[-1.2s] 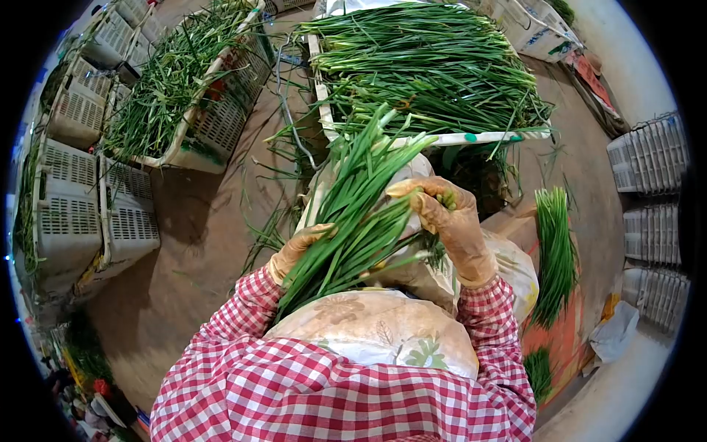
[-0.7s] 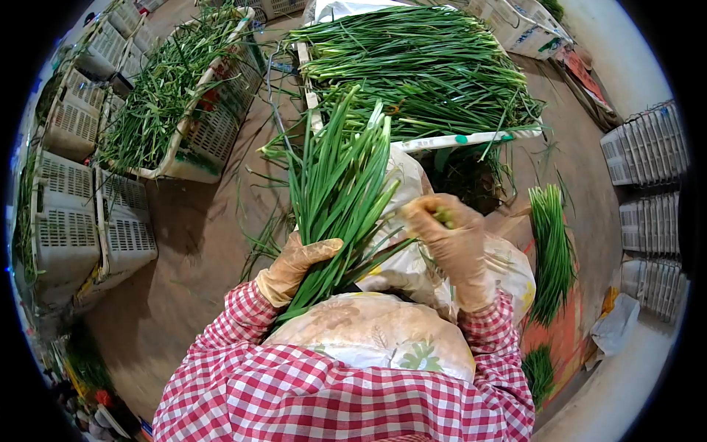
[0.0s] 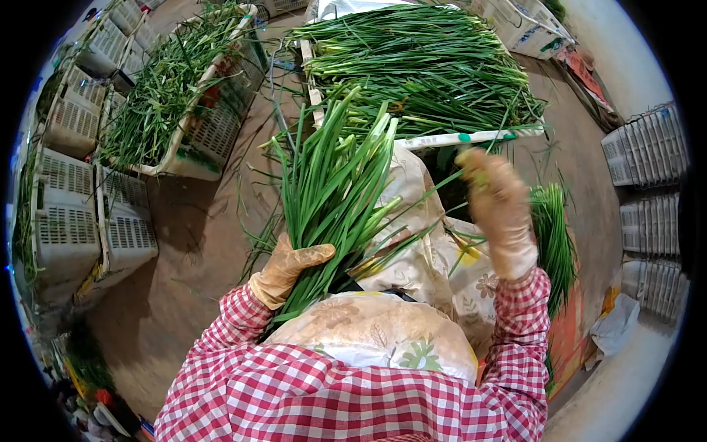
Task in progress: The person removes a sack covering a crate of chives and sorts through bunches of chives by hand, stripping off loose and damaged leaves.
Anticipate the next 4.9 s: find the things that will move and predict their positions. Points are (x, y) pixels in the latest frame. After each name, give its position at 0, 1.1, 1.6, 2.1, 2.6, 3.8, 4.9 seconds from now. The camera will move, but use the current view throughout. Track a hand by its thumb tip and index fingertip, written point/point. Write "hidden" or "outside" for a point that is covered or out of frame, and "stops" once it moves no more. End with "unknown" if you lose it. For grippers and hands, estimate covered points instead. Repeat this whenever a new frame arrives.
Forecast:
large bunch of chives: (329, 208) (347, 200) (332, 194) (339, 196) (329, 203) (335, 199) (354, 230)
handful of chives: (464, 193) (503, 219) (473, 198) (470, 210) (508, 213) (522, 192) (428, 241)
left hand: (333, 250)/(337, 222) (340, 266)/(360, 230) (340, 259)/(353, 215) (351, 252)/(357, 227) (312, 216)/(355, 221) (343, 239)/(347, 217) (362, 203)/(375, 182)
right hand: (474, 170)/(472, 151) (527, 143)/(507, 138) (572, 146)/(551, 130) (501, 154)/(485, 149) (581, 161)/(575, 151) (602, 175)/(602, 153) (415, 179)/(409, 168)

